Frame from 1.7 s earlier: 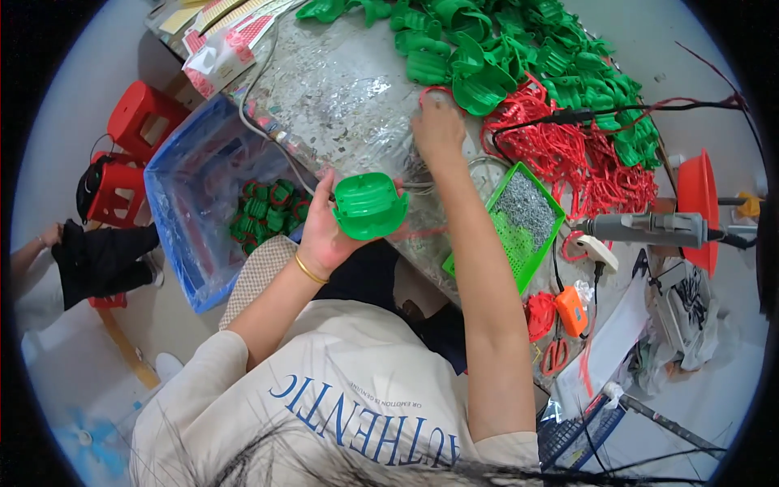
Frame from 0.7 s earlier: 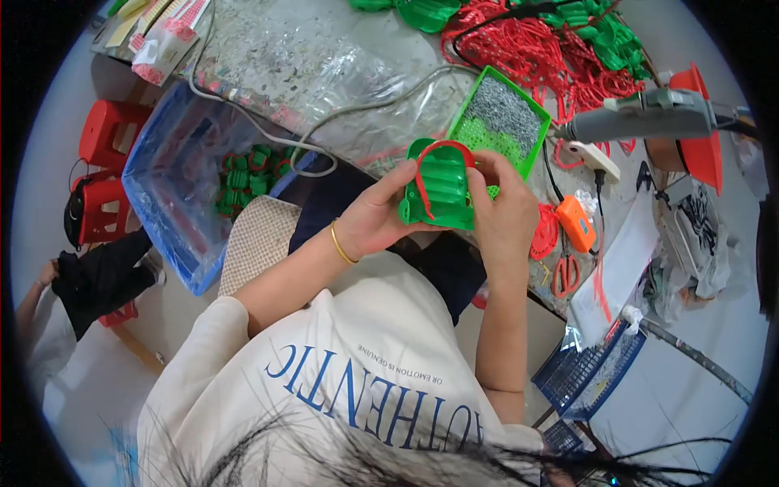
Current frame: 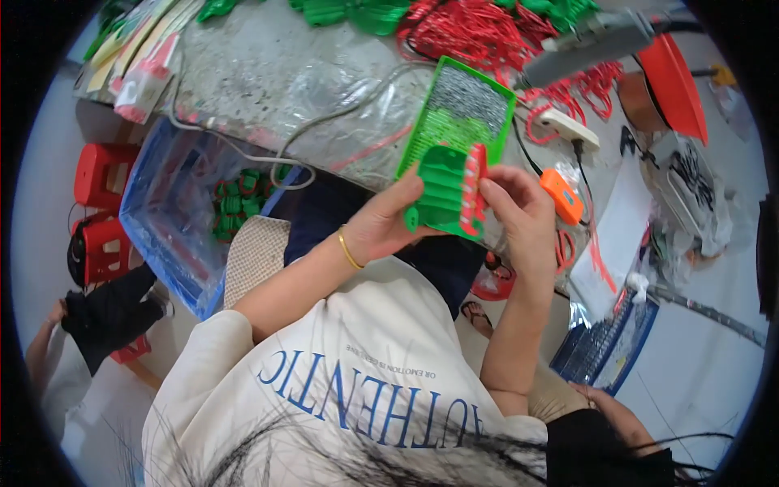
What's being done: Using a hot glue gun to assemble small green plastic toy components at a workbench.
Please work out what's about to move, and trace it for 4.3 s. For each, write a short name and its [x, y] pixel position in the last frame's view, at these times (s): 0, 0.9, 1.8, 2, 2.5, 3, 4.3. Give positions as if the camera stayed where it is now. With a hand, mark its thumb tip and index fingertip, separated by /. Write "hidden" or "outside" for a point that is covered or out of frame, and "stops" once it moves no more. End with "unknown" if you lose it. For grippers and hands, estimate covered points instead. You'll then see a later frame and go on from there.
green plastic toy jaw: [443, 191] [446, 200] [430, 217] [422, 227] [422, 252] [417, 263] [413, 261]
red U-shaped toy teeth strip: [472, 189] [471, 200] [441, 191] [434, 198] [432, 229] [428, 242] [422, 242]
left hand: [419, 175]/[452, 157] [431, 198]/[449, 154] [415, 213]/[430, 183] [397, 211]/[430, 204] [405, 237]/[434, 204] [401, 252]/[429, 221] [394, 248]/[429, 222]
right hand: [487, 181]/[482, 172] [484, 193]/[483, 189] [463, 216]/[472, 204] [451, 221]/[462, 199] [445, 251]/[449, 226] [442, 265]/[445, 239] outside

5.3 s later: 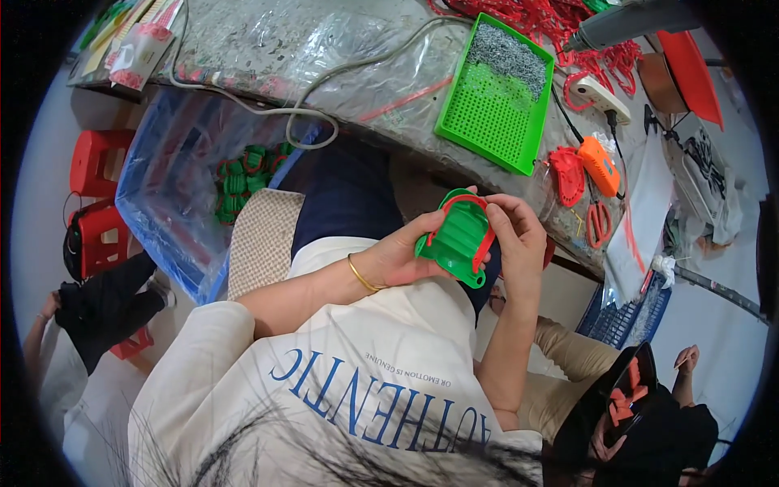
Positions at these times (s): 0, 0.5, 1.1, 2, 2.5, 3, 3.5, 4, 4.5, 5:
green plastic toy jaw: [458, 239] [458, 239] [451, 239] [450, 235] [451, 232] [456, 200] [474, 183] [482, 184] [475, 184] [473, 182]
red U-shaped toy teeth strip: [470, 214] [470, 215] [462, 213] [459, 207] [459, 206] [465, 169] [481, 147] [487, 151] [481, 153] [479, 150]
gray electric screwdriver: [633, 23] [633, 23] [633, 23] [633, 23] [633, 23] [633, 23] [648, 26] [631, 49] [574, 66] [569, 66]
left hand: [440, 205]/[474, 194] [441, 202]/[473, 197] [434, 198]/[473, 203] [432, 199]/[471, 208] [430, 193]/[477, 211] [432, 168]/[474, 160] [448, 140]/[501, 156] [459, 149]/[500, 153] [454, 148]/[498, 163] [451, 146]/[497, 161]
right hand: [493, 208]/[488, 200] [489, 208]/[486, 204] [485, 208]/[483, 205] [491, 203]/[478, 192] [491, 204]/[478, 191] [532, 178]/[532, 156] [640, 45]/[623, 7] [583, 32]/[584, 30] [539, 49]/[544, 53] [537, 53]/[543, 52]

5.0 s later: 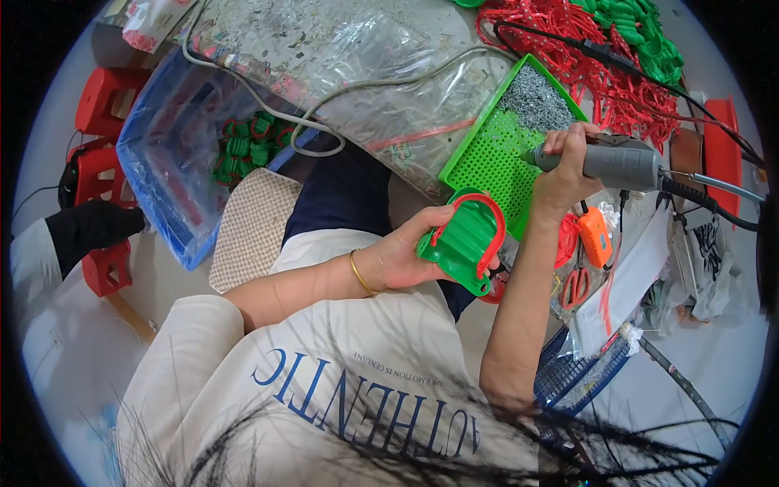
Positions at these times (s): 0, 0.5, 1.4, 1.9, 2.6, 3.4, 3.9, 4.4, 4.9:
green plastic toy jaw: [463, 241] [464, 241] [464, 238] [461, 240] [460, 238] [448, 213] [448, 212] [454, 222] [446, 212]
red U-shaped toy teeth strip: [478, 211] [478, 210] [478, 206] [477, 210] [474, 205] [460, 179] [462, 176] [470, 189] [459, 179]
gray electric screwdriver: [600, 162] [636, 227] [627, 252] [607, 157] [598, 155] [619, 262] [612, 268] [631, 286] [603, 154]
left hand: [451, 205]/[493, 222] [452, 200]/[495, 222] [454, 202]/[495, 220] [450, 202]/[494, 221] [445, 198]/[489, 220] [429, 173]/[479, 192] [429, 171]/[479, 185] [441, 185]/[484, 194] [427, 170]/[479, 192]
right hand: [574, 126]/[580, 125] [620, 189]/[619, 167] [615, 221]/[618, 197] [580, 115]/[583, 114] [567, 115]/[574, 114] [588, 235]/[597, 201] [575, 235]/[585, 209] [607, 279]/[610, 245] [572, 113]/[579, 113]

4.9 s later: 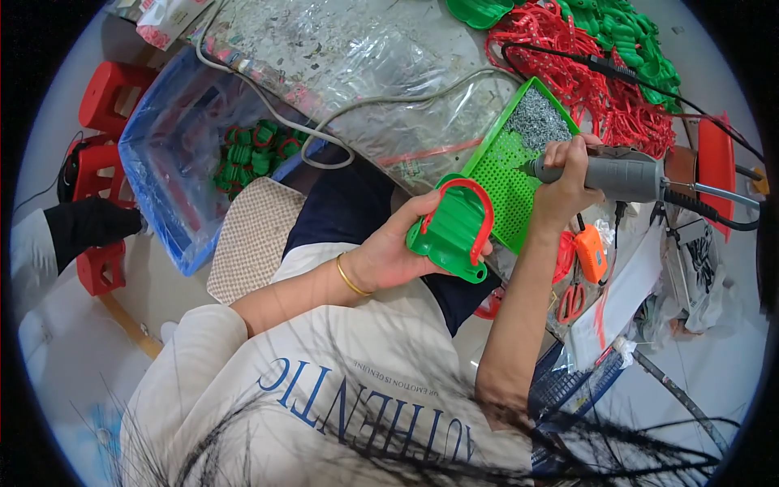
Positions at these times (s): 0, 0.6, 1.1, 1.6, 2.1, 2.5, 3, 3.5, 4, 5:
green plastic toy jaw: [452, 229] [449, 222] [445, 223] [446, 228] [443, 246] [368, 220] hidden hidden hidden hidden
red U-shaped toy teeth strip: [465, 197] [461, 190] [455, 186] [453, 186] [453, 197] [383, 187] hidden hidden hidden hidden
gray electric screwdriver: [600, 174] [593, 169] [568, 255] [547, 255] [499, 291] [518, 319] [675, 220] [686, 199] [699, 229] [704, 156]
green plastic toy jaw: hidden hidden hidden hidden hidden hidden hidden outside outside [487, 192]
left hand: [435, 188]/[483, 210] [429, 186]/[480, 203] [426, 182]/[472, 192] [429, 188]/[468, 191] [433, 198]/[468, 203] [347, 186]/[395, 172] [234, 150]/[230, 145] outside outside [407, 166]/[428, 135]
right hand: [573, 136]/[579, 135] [570, 134]/[577, 134] [567, 206]/[563, 171] [509, 200]/[526, 175] [505, 243]/[503, 210] [655, 323]/[669, 251] [646, 194]/[654, 153] [658, 208]/[674, 182] [677, 263]/[694, 244] [512, 191]/[522, 166]

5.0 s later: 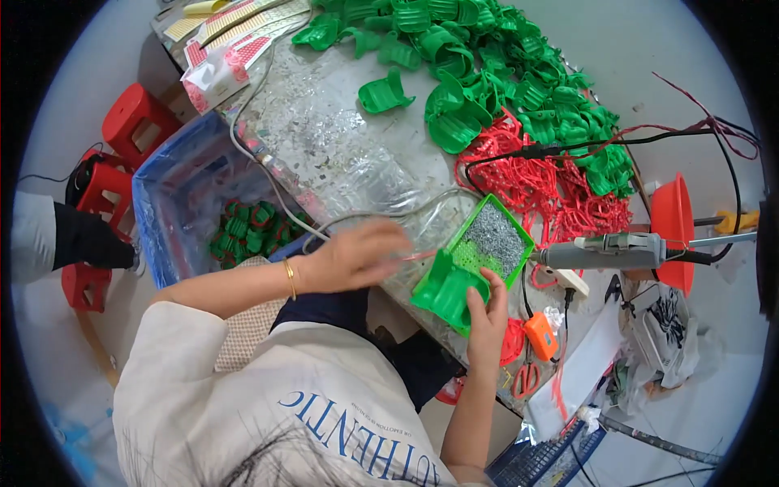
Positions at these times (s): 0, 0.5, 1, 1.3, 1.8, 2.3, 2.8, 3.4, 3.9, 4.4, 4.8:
green plastic toy jaw: [449, 291] [425, 213] stops
long wooden stick: [243, 21] [243, 21] [243, 21] [243, 21] [271, 8] [279, 7] outside [289, 17] [271, 81] [260, 125] [264, 73]
left hand: [389, 268]/[407, 247] [375, 219]/[384, 195] [348, 145]/[355, 127] [263, 23]/[255, 14] [232, 46]/[224, 38] [242, 38]/[239, 32] [275, 19]/[282, 12] [252, 61]/[267, 40] [230, 167]/[236, 129] [232, 228]/[229, 189] [217, 185]/[219, 142]
right hand: [468, 290]/[478, 270] [436, 276]/[458, 244] [409, 301]/[414, 278] [375, 246]/[380, 232] [367, 260]/[378, 248] [366, 267]/[379, 253] [368, 257]/[379, 243] [369, 245]/[379, 234] stops

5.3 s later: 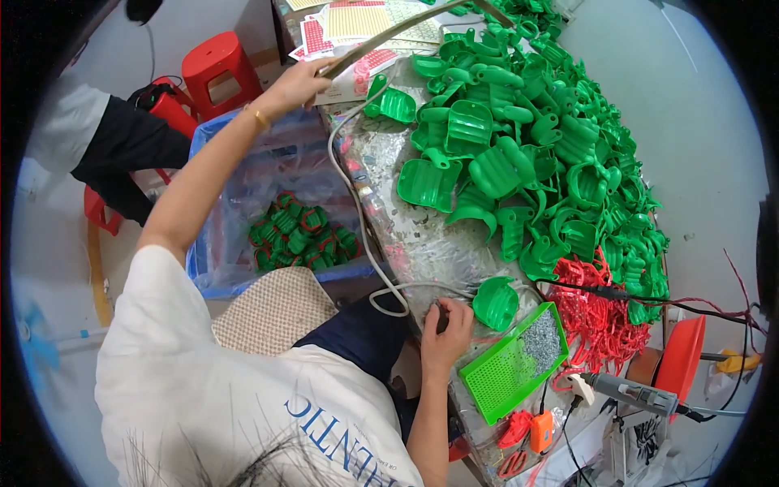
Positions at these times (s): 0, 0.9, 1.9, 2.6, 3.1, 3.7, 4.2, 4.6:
green plastic toy jaw: [391, 102] [409, 120] [463, 406] [454, 407] [443, 405] [444, 426] [469, 436] [488, 429]
red U-shaped toy teeth strip: hidden hidden [564, 394] [564, 379] [571, 436] [458, 419] [474, 424] [497, 426]
left hand: [327, 82]/[344, 57] [388, 108]/[389, 101] [443, 384]/[463, 358] [447, 364]/[466, 387] [437, 370]/[455, 388] [447, 392]/[465, 404] [470, 409]/[488, 396] [486, 408]/[503, 387]
right hand: [438, 308]/[446, 303] [439, 308]/[445, 301] [482, 407]/[488, 391] [569, 377]/[573, 379] [581, 430]/[587, 421] [481, 414]/[497, 404] [487, 425]/[489, 421] [504, 417]/[504, 410]

